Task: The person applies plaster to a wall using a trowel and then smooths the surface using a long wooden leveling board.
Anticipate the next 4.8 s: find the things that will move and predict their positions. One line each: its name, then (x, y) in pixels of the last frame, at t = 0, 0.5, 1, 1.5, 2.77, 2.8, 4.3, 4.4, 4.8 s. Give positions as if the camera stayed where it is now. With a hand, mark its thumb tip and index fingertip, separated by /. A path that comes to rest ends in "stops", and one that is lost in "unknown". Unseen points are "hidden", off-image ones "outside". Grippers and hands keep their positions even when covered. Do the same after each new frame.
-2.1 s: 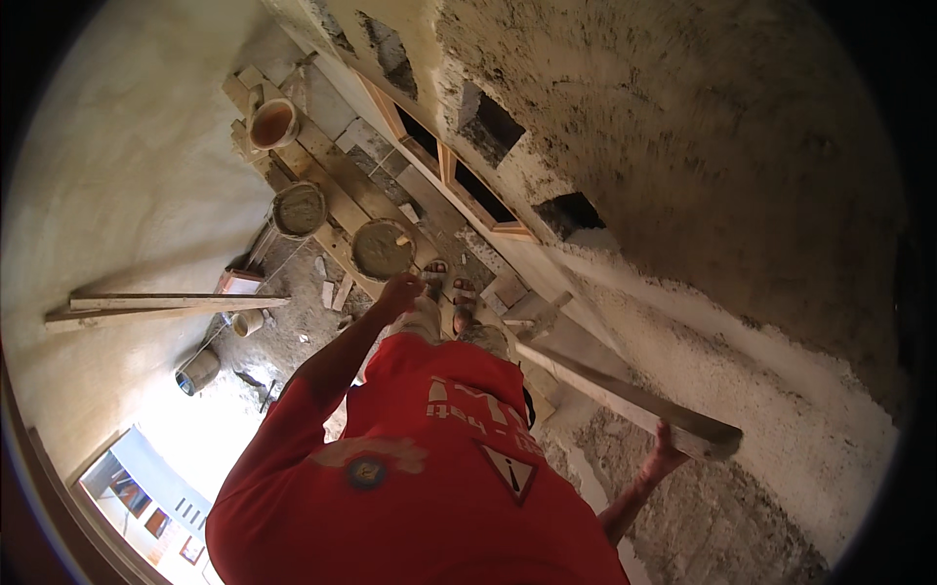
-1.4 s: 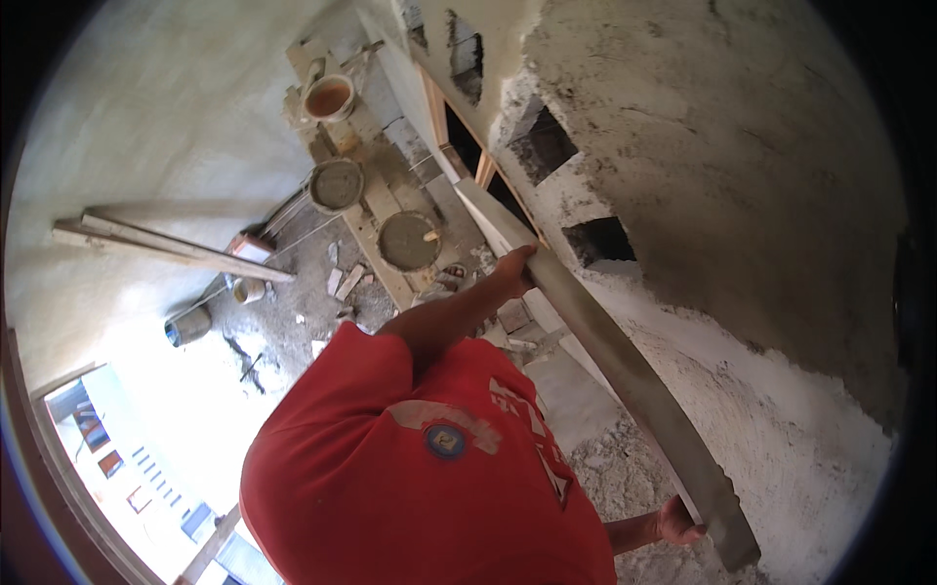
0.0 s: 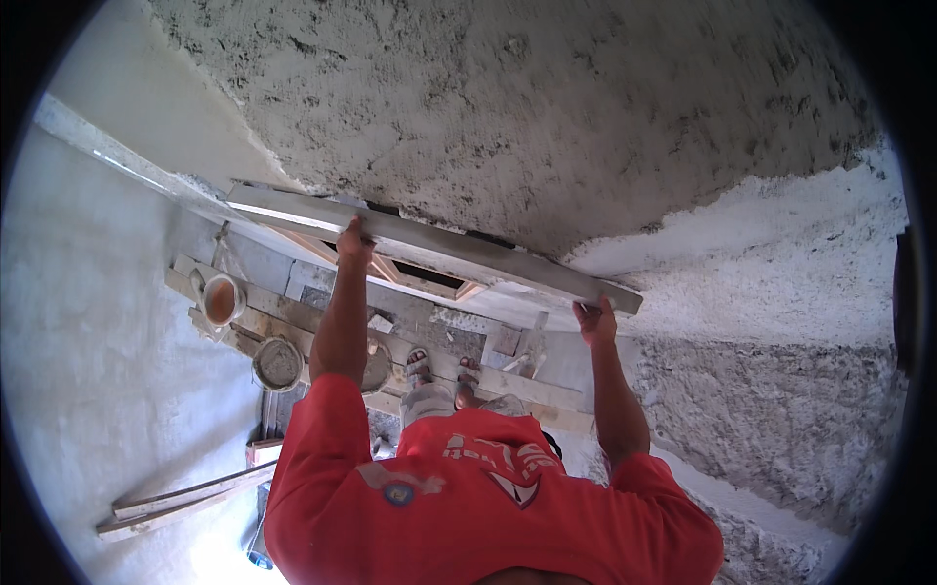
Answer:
long leveling board: (436, 246) (422, 241) (463, 218) (450, 209) (432, 195) (433, 194) (487, 116) (493, 111) (561, 100)
left hand: (352, 216)/(356, 215) (332, 210)/(339, 207) (345, 183)/(353, 184) (356, 178)/(362, 178) (324, 160)/(341, 171) (327, 161)/(343, 171) (305, 63)/(339, 69) (321, 58)/(355, 65) (422, 40)/(423, 59)
right hand: (604, 296)/(596, 293) (590, 289)/(581, 285) (676, 296)/(667, 285) (683, 313)/(711, 304) (692, 298)/(711, 279) (693, 298)/(712, 280) (769, 298)/(790, 278) (775, 302)/(797, 282) (796, 313)/(818, 302)

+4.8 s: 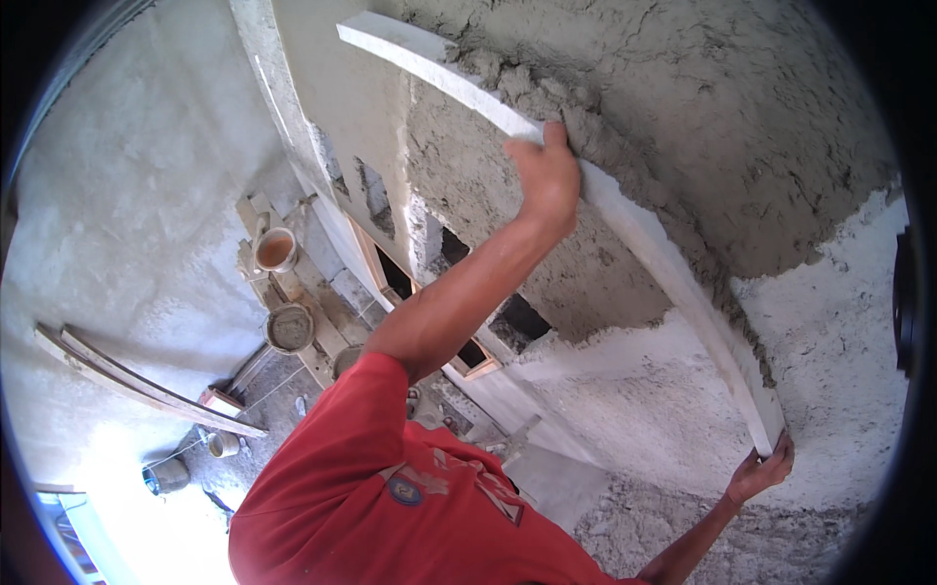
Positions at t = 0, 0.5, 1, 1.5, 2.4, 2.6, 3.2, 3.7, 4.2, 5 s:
long leveling board: (615, 197) (521, 293) (463, 351) (407, 343) (266, 282) (260, 282) (359, 288) (493, 299) (533, 261) (528, 179)
left hand: (549, 123)/(543, 137) (460, 241)/(466, 250) (412, 322)/(423, 325) (368, 330)/(382, 324) (271, 318)/(283, 303) (272, 313)/(283, 298) (327, 277)/(334, 276) (438, 245)/(436, 246) (445, 174)/(450, 182) (401, 73)/(417, 83)
right hand: (764, 445)/(787, 431) (739, 471)/(766, 432) (729, 445)/(736, 393) (706, 387)/(682, 326) (231, 217)/(227, 216) (214, 212)/(207, 212) (588, 342)/(566, 292) (632, 444)/(650, 427) (657, 405)/(673, 391) (690, 354)/(711, 329)

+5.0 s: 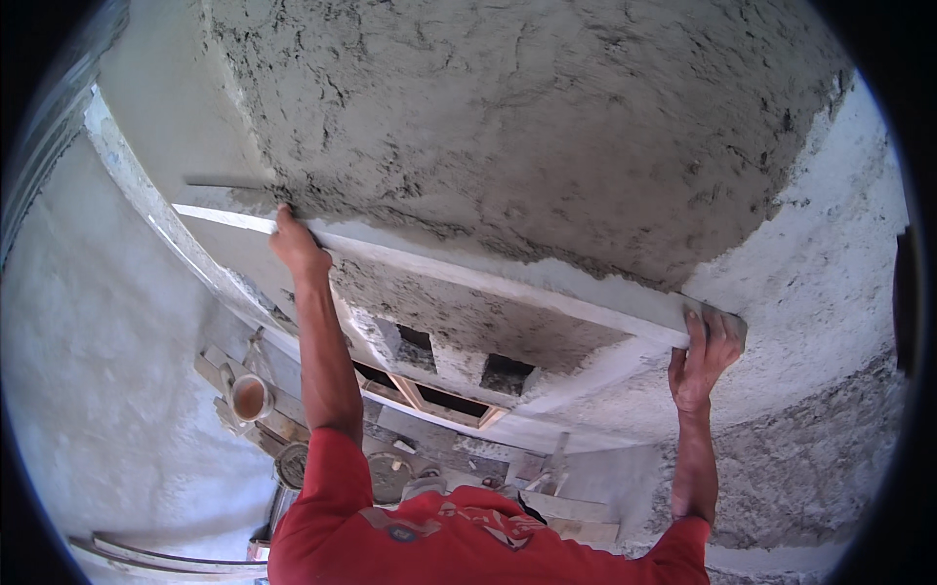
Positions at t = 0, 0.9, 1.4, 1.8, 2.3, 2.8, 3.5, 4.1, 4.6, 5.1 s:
long leveling board: (454, 268) (447, 225) (429, 145) (449, 149) (458, 119) (445, 50) (492, 87) (443, 312) (369, 435) (278, 453)
left hand: (283, 204)/(303, 206) (271, 169)/(296, 176) (212, 110)/(230, 119) (239, 104)/(259, 116) (242, 78)/(261, 90) (206, 57)/(218, 59) (233, 66)/(253, 70) (267, 252)/(284, 251) (307, 408)/(322, 402) (289, 456)/(295, 444)
right hand: (682, 342)/(692, 312) (720, 319)/(739, 288) (729, 266)/(734, 212) (763, 281)/(771, 233) (793, 273)/(807, 230) (790, 214)/(799, 151) (804, 248)/(816, 203) (768, 368)/(777, 317) (693, 392)/(655, 348) (265, 407)/(229, 390)

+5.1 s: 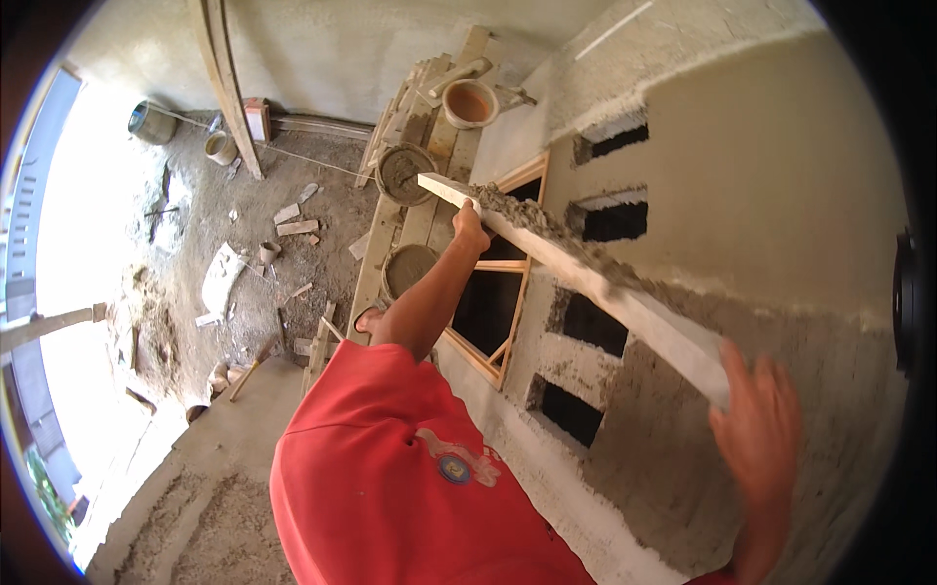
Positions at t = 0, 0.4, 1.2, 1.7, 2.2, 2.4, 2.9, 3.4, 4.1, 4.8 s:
long leveling board: (534, 243) (494, 174) (508, 145) (442, 130) (497, 141) (540, 148) (635, 351) (728, 437) (831, 491) hidden
left hand: (469, 199)/(479, 202) (430, 171)/(451, 163) (407, 146)/(412, 152) (572, 114)/(586, 73) (443, 138)/(435, 143) (452, 152)/(438, 164) (605, 250)/(603, 250) (760, 412)/(760, 395) unknown
right hand: (727, 413)/(736, 352) (641, 186)/(636, 182) (740, 150)/(714, 122) (630, 100)/(614, 84) (752, 144)/(711, 80) (832, 325)/(822, 215) (648, 563)/(680, 546) outside outside outside

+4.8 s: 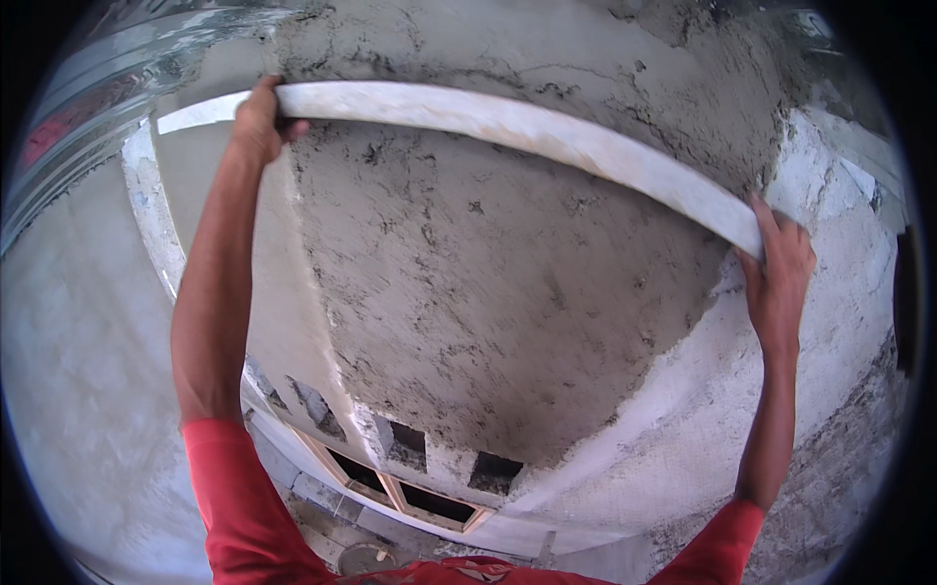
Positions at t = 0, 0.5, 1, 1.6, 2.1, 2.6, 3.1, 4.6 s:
long leveling board: (476, 114) (489, 107) (490, 20) (495, 77) (494, 152) (507, 29) (531, 27) (626, 276)
left hand: (280, 76)/(291, 86) (311, 61)/(328, 74) (256, 28)/(274, 35) (308, 57)/(323, 66) (382, 92)/(363, 130) (320, 14)/(330, 25) (343, 4)/(352, 17) (557, 227)/(541, 240)
right hand: (752, 254)/(758, 200) (789, 275)/(802, 232) (769, 142)/(770, 87) (806, 230)/(809, 178) (797, 320)/(811, 282) (815, 210)/(825, 163) (831, 213)/(839, 168) (856, 391)/(870, 360)

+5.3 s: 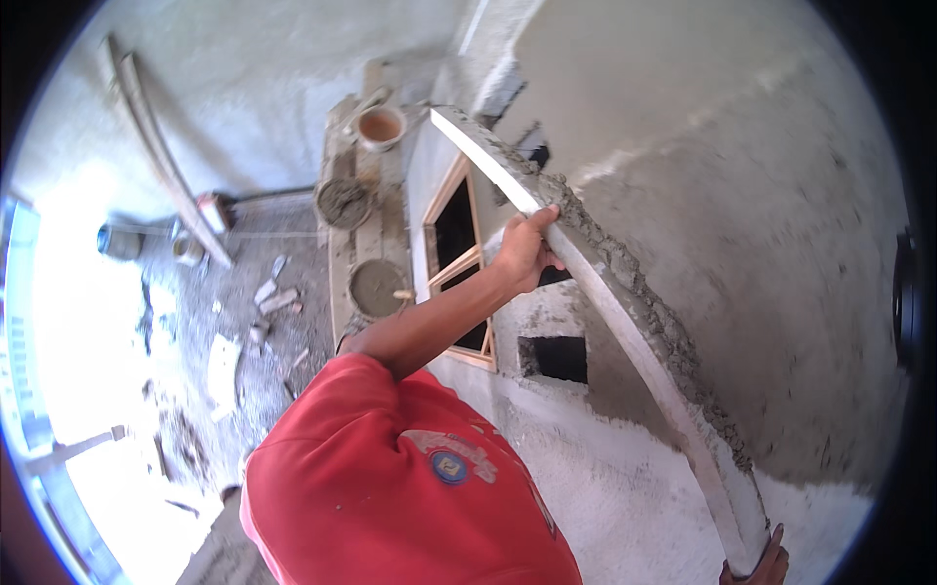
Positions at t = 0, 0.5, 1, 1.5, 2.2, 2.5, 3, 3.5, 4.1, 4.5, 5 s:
long leveling board: (603, 292) (451, 195) (383, 155) (374, 142) (413, 152) (489, 167) (645, 266) (703, 329) (804, 306) hidden hidden
left hand: (553, 207)/(560, 218) (408, 185)/(423, 183) (365, 187)/(376, 183) (362, 178)/(372, 175) (382, 173)/(396, 171) (401, 155)/(420, 153) (613, 187)/(613, 184) (709, 266)/(707, 260) (802, 191)/(796, 203) unknown
right hand: (734, 560)/(780, 522) (795, 334)/(763, 212) (448, 79)/(438, 64) (424, 53)/(410, 35) (583, 85)/(518, 50) (697, 209)/(658, 147) (693, 515)/(727, 492) (659, 551)/(685, 549) (744, 557)/(769, 553) unknown

